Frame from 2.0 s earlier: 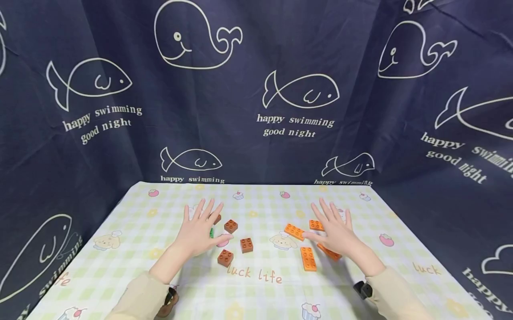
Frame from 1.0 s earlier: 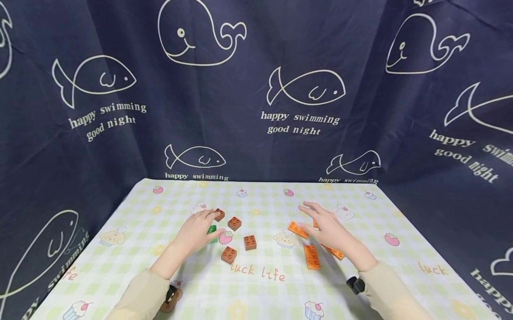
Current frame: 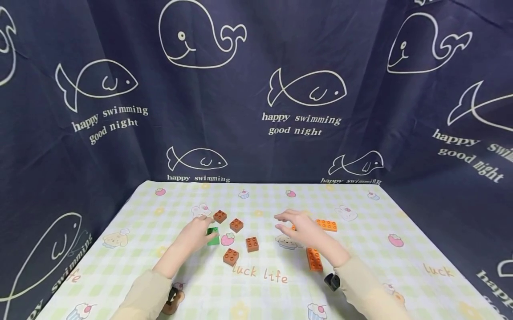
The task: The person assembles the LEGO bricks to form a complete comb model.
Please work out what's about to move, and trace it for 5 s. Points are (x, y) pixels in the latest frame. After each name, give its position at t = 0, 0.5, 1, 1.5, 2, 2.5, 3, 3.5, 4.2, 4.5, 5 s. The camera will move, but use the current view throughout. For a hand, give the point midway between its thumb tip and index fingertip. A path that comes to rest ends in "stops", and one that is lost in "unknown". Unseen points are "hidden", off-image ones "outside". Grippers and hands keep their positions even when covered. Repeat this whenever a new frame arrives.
green square brick: (212, 236) (212, 236) (212, 236) (212, 235) (212, 234) (215, 235) (220, 231) (229, 230) (240, 234) (245, 237) (252, 239)
brown square brick: (252, 244) (252, 244) (252, 244) (252, 244) (252, 245) (253, 243) (259, 237) (268, 234) (277, 235) (280, 236) (286, 237)
left hand: (220, 229) (218, 234) (217, 238) (217, 240) (218, 240) (219, 240) (225, 233) (232, 233) (244, 236) (249, 238) (256, 241)
right hand: (279, 223) (265, 231) (255, 239) (254, 246) (255, 245) (256, 246) (262, 239) (270, 237) (279, 237) (283, 237) (289, 238)

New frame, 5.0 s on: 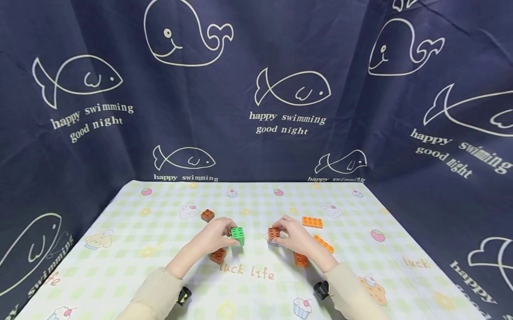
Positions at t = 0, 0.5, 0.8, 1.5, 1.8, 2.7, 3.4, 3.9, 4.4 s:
green square brick: (238, 236) (244, 239) (248, 240) (255, 246) (259, 248) (257, 251) (258, 254) stops
brown square brick: (273, 234) (278, 235) (279, 235) (280, 234) (279, 233) (269, 235) (261, 241) stops
left hand: (244, 239) (250, 242) (252, 243) (260, 249) (264, 251) (262, 255) stops
right hand: (276, 235) (281, 235) (282, 235) (282, 235) (282, 234) (272, 237) (264, 243) (262, 245) (261, 246)

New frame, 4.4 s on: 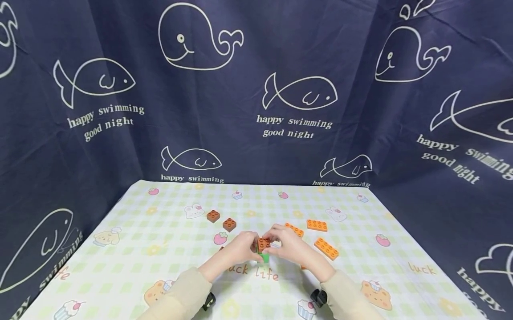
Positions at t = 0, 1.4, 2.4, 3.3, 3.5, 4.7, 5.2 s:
right hand: (267, 247) (267, 248) (271, 240) (288, 235) (292, 237) (304, 243) (306, 250)

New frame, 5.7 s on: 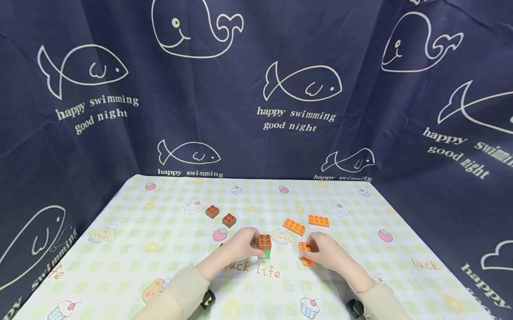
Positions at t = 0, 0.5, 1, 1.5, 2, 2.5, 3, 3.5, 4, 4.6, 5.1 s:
flat orange rectangular brick: (307, 253) (305, 251) (306, 249) (306, 248) (307, 245) (303, 239) (300, 235) (293, 230) (286, 228) (278, 231) (274, 235)
right hand: (308, 252) (307, 252) (309, 251) (309, 253) (309, 249) (306, 240) (304, 235) (296, 229) (287, 228) (280, 231) (276, 234)

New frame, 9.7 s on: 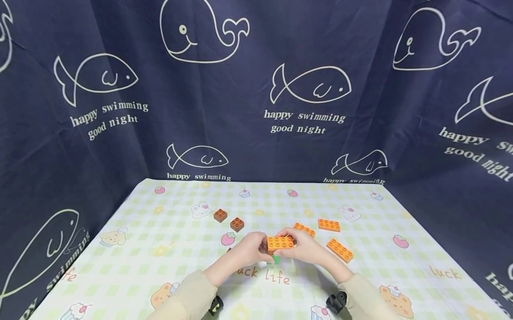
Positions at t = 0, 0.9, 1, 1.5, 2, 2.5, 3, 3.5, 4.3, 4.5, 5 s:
brown square brick: hidden hidden hidden hidden hidden (233, 255) (232, 256) (236, 251) (249, 239) (251, 237) (255, 233)
left hand: (277, 257) (278, 257) (278, 257) (272, 254) (257, 254) (243, 258) (238, 259) (243, 255) (256, 242) (258, 240) (263, 234)

